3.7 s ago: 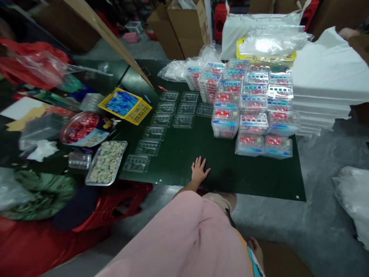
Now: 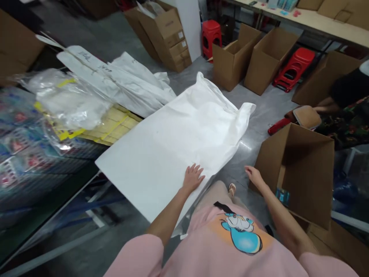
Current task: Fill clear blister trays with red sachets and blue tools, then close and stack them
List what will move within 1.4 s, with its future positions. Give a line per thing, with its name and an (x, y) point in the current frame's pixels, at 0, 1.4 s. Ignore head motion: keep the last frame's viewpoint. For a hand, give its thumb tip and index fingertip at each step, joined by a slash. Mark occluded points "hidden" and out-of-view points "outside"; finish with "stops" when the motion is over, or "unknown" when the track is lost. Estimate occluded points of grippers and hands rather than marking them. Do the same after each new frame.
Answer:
large flat filled white sack: (173, 146) (185, 129)
left hand: (203, 176)/(203, 169) (215, 110)/(203, 112)
right hand: (246, 172)/(243, 169) (217, 125)/(215, 124)

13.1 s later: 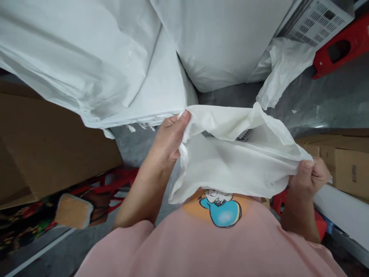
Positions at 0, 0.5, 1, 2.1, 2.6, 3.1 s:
white woven sack with gray contents: (234, 152) (233, 138) (240, 117) (222, 41) stops
crumpled white sack marked 3600: (284, 68) (284, 68) (284, 68) (284, 68) (292, 59) (299, 51)
left hand: (189, 108)/(197, 122) (189, 63)/(192, 89) (222, 2)/(217, 41) unknown

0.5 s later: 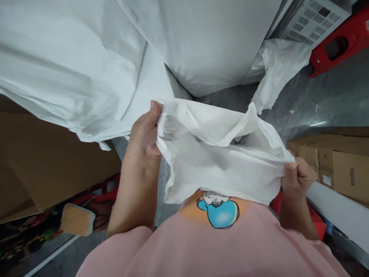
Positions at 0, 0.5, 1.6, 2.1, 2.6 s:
white woven sack with gray contents: (222, 152) (227, 133) (207, 55) stops
crumpled white sack marked 3600: (279, 69) (279, 69) (279, 69) (285, 62) (292, 54)
left hand: (159, 101)/(168, 120) (185, 43)/(186, 76) unknown

